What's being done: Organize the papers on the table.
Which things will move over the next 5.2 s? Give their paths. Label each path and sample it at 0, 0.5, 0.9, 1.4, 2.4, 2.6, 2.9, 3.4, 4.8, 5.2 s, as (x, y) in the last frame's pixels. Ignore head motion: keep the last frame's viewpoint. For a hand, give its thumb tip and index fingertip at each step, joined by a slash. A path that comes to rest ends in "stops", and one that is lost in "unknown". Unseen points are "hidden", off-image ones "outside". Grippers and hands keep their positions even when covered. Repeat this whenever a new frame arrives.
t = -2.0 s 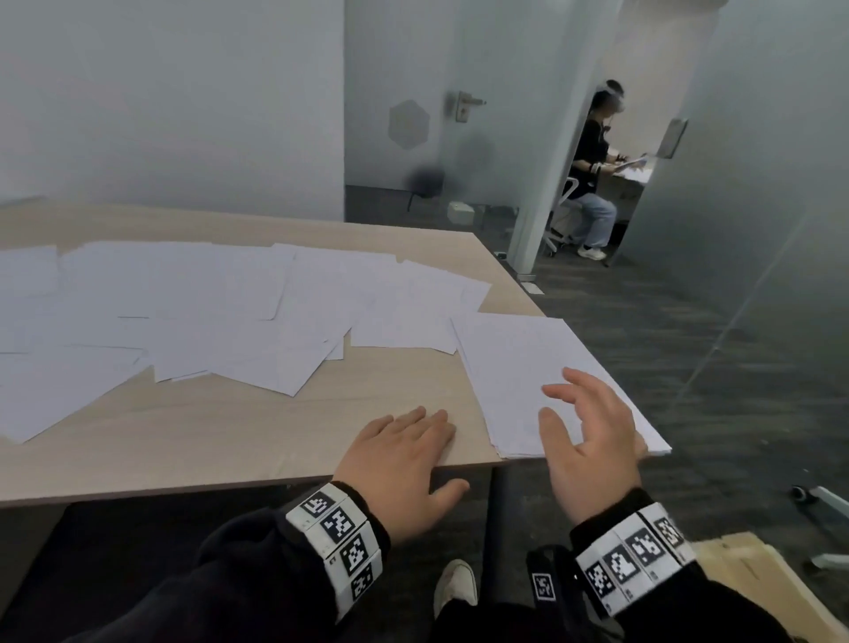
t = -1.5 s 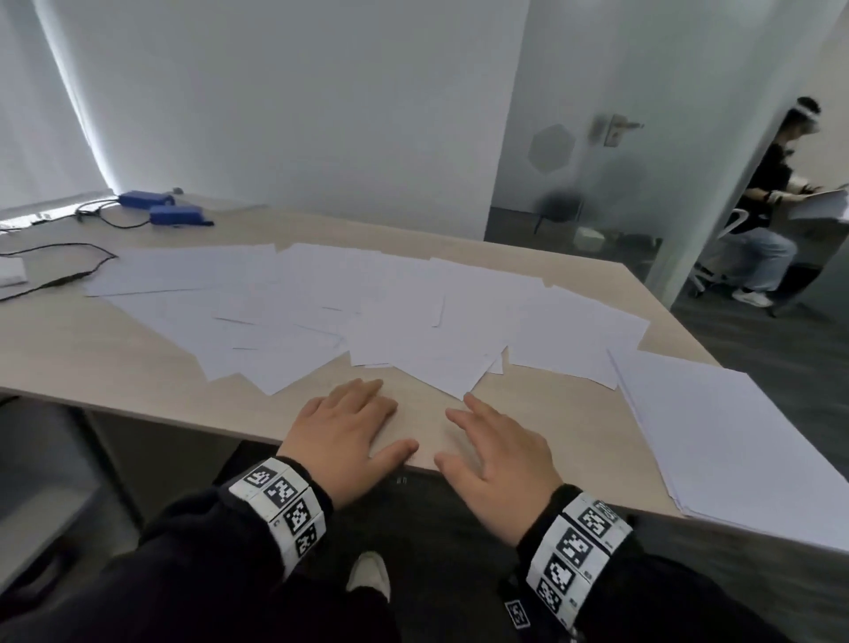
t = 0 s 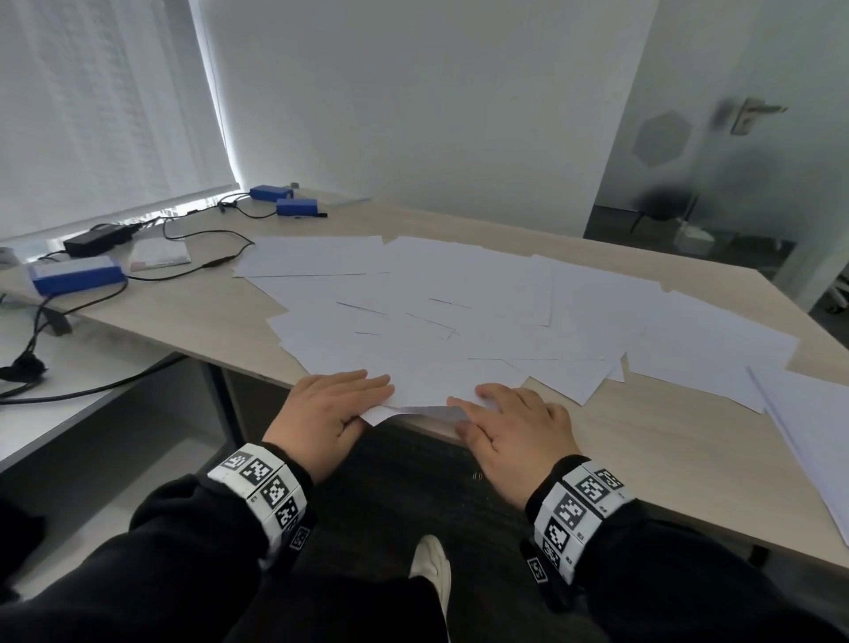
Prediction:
first bunch of white sheets: (391, 371) (396, 370) (419, 319) (415, 313) (439, 342) (500, 313) (535, 297) (527, 330) outside outside
left hand: (362, 413)/(393, 388) (425, 423)/(439, 419) (359, 373)/(350, 342) (360, 363)/(336, 326) (407, 399)/(413, 348) (404, 389)/(396, 318) (426, 357)/(385, 301) (420, 321)/(413, 299) (628, 453)/(620, 418) (629, 453)/(618, 417)
right hand: (462, 418)/(452, 390) (447, 433)/(451, 387) (477, 390)/(462, 371) (478, 379)/(459, 374) (498, 376)/(489, 391) (561, 361)/(558, 353) (617, 330)/(608, 319) (610, 388)/(603, 382) outside outside

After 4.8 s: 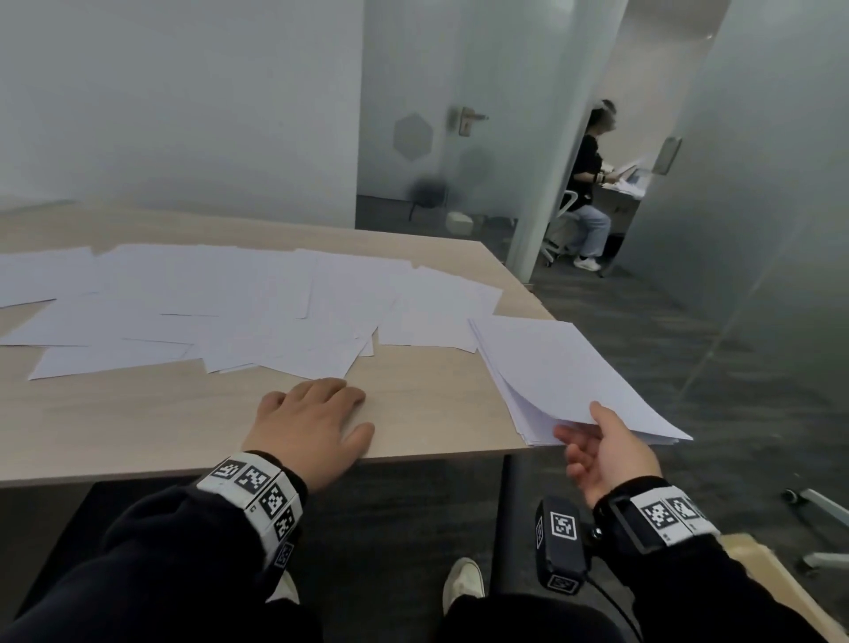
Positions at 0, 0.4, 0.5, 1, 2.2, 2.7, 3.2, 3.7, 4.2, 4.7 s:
first bunch of white sheets: (568, 378) (507, 354) stops
second bunch of white sheets: (299, 334) (299, 334) (299, 334) (299, 334) (284, 372) (326, 389) (337, 371) (387, 357) (421, 272) (391, 271)
left hand: (368, 418)/(365, 388) (368, 418)/(364, 388) (366, 419)/(362, 389) (253, 412)/(236, 372) (246, 458)/(235, 395) (242, 444)/(224, 390) (223, 415)/(216, 377) (236, 415)/(198, 368) (227, 421)/(214, 382) (194, 288)/(235, 310)
right hand: (587, 404)/(571, 421) (544, 412)/(526, 448) (498, 399)/(485, 432) (322, 345)/(328, 350) (278, 501)/(290, 421) (326, 474)/(330, 415) (382, 414)/(375, 425) (490, 353)/(480, 376) (544, 302)/(542, 336) (504, 295)/(495, 311)

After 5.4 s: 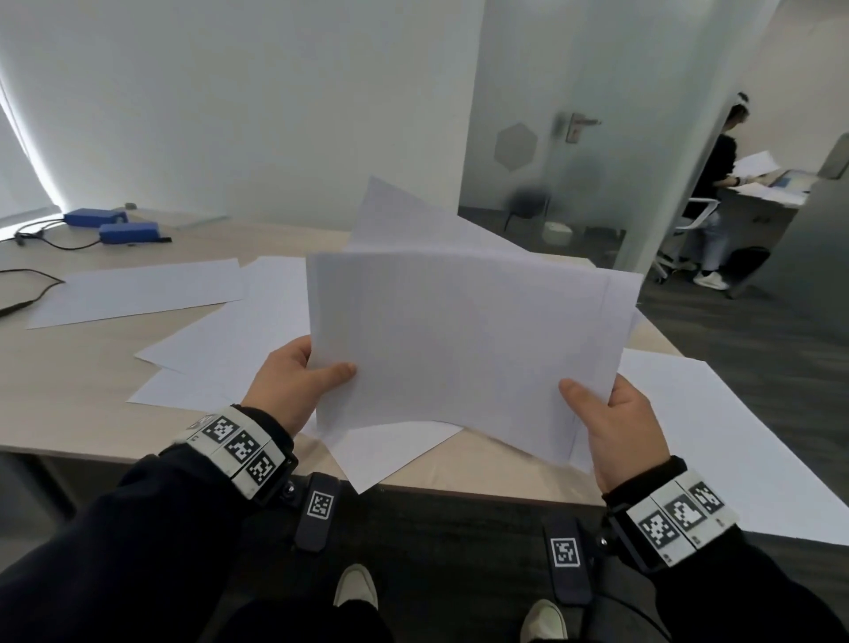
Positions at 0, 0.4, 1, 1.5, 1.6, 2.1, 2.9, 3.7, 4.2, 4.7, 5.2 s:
second bunch of white sheets: (467, 345) (475, 357) (505, 347) (444, 281) (405, 307) (381, 393) (382, 421) (386, 337) (400, 280) (410, 334) (408, 340)
left hand: (355, 365)/(352, 344) (354, 357)/(344, 329) (354, 381)/(329, 333) (365, 503)/(366, 415) (345, 482)/(366, 425) (343, 516)/(368, 473) (301, 510)/(311, 491) (275, 370)/(276, 376) (276, 298)/(280, 303) (322, 372)/(309, 354) (308, 372)/(310, 339)
right hand: (564, 379)/(562, 365) (567, 378)/(569, 367) (577, 384)/(572, 380) (498, 307)/(481, 270) (466, 329)/(435, 295) (413, 428)/(398, 421) (396, 459)/(409, 426) (612, 333)/(570, 336) (520, 351)/(543, 317) (533, 352)/(537, 342) (527, 346)/(542, 318)

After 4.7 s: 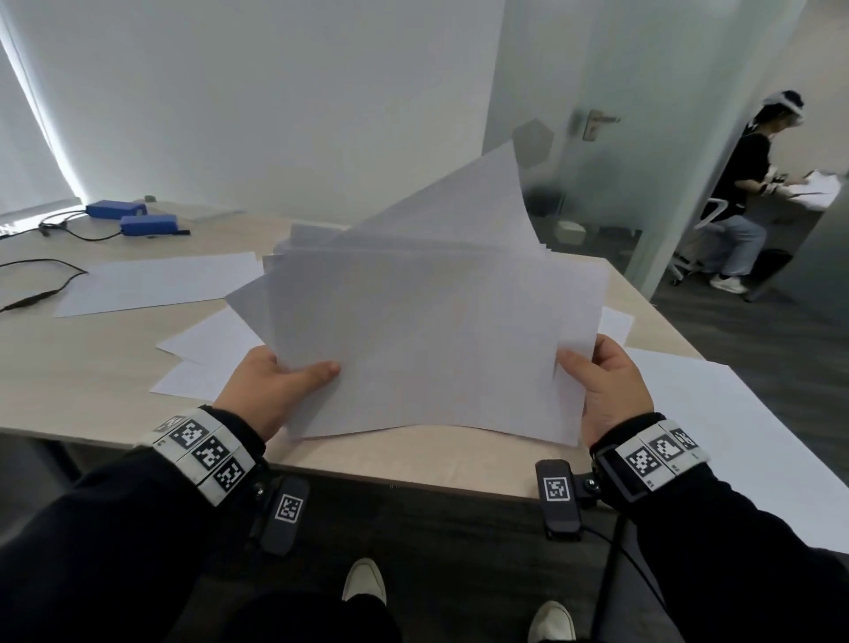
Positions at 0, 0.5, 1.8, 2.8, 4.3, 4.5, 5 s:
second bunch of white sheets: (431, 331) (430, 337) (434, 335) (439, 348) (742, 436) (744, 442) (684, 429)
left hand: (345, 368)/(330, 349) (331, 367)/(332, 333) (333, 322)/(323, 290) (335, 372)/(331, 344) (540, 468)/(535, 432) (540, 468)/(535, 433) (530, 477)/(525, 434)
right hand: (555, 352)/(560, 342) (550, 346)/(566, 318) (539, 345)/(552, 316) (543, 401)/(533, 381) (797, 486)/(782, 491) (828, 488)/(787, 509) (608, 453)/(594, 483)

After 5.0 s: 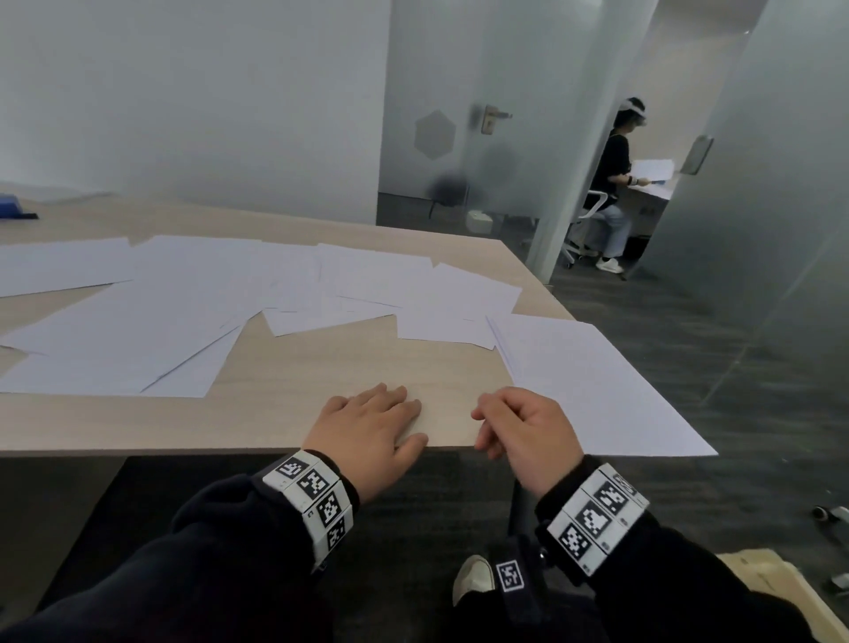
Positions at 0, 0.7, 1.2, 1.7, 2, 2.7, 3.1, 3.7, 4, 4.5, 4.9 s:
third bunch of white sheets: (139, 338) (139, 338) (181, 374) (253, 367) (275, 315) (328, 338) (351, 344) (608, 356) (600, 373) (596, 381) (596, 381)
left hand: (424, 427)/(422, 392) (174, 404)/(142, 350) (184, 469)/(159, 388) (107, 412)/(133, 404) (101, 308)/(104, 315) (200, 349)/(200, 346) (205, 355)/(218, 338) (414, 421)/(412, 387) (410, 423)/(410, 390) (410, 420)/(412, 388) (382, 415)/(385, 394)
right hand: (485, 394)/(475, 422) (255, 425)/(269, 388) (256, 425)/(271, 381) (374, 317)/(382, 308) (353, 322)/(369, 302) (386, 351)/(390, 339) (435, 358)/(421, 368) (635, 395)/(630, 393) (641, 399)/(628, 400) (692, 434)/(674, 459) (515, 350)/(506, 372)

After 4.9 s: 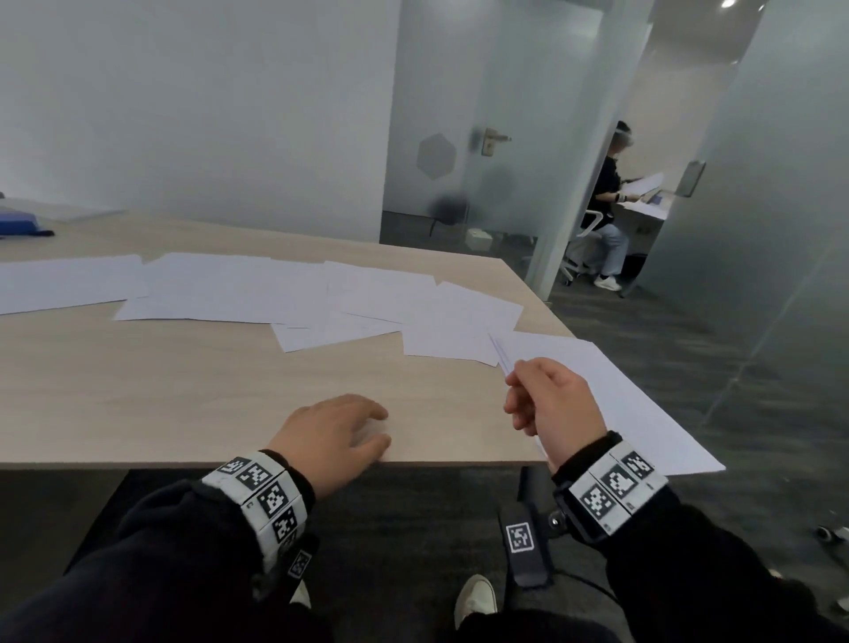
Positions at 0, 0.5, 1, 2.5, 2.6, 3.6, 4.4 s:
fourth bunch of white sheets: (358, 300) (358, 300) (358, 300) (331, 304) (329, 304) (330, 307) (323, 315)
left hand: (390, 431)/(392, 410) (301, 298)/(311, 299) (320, 303)/(326, 298) (263, 312)/(250, 297) (262, 326)/(261, 312) (297, 305)/(280, 297) (265, 285)/(256, 291)
right hand: (520, 368)/(510, 389) (427, 301)/(416, 306) (407, 316)/(403, 312) (384, 320)/(375, 317) (379, 321)/(370, 320) (363, 323)/(354, 321) (365, 323)/(356, 329)

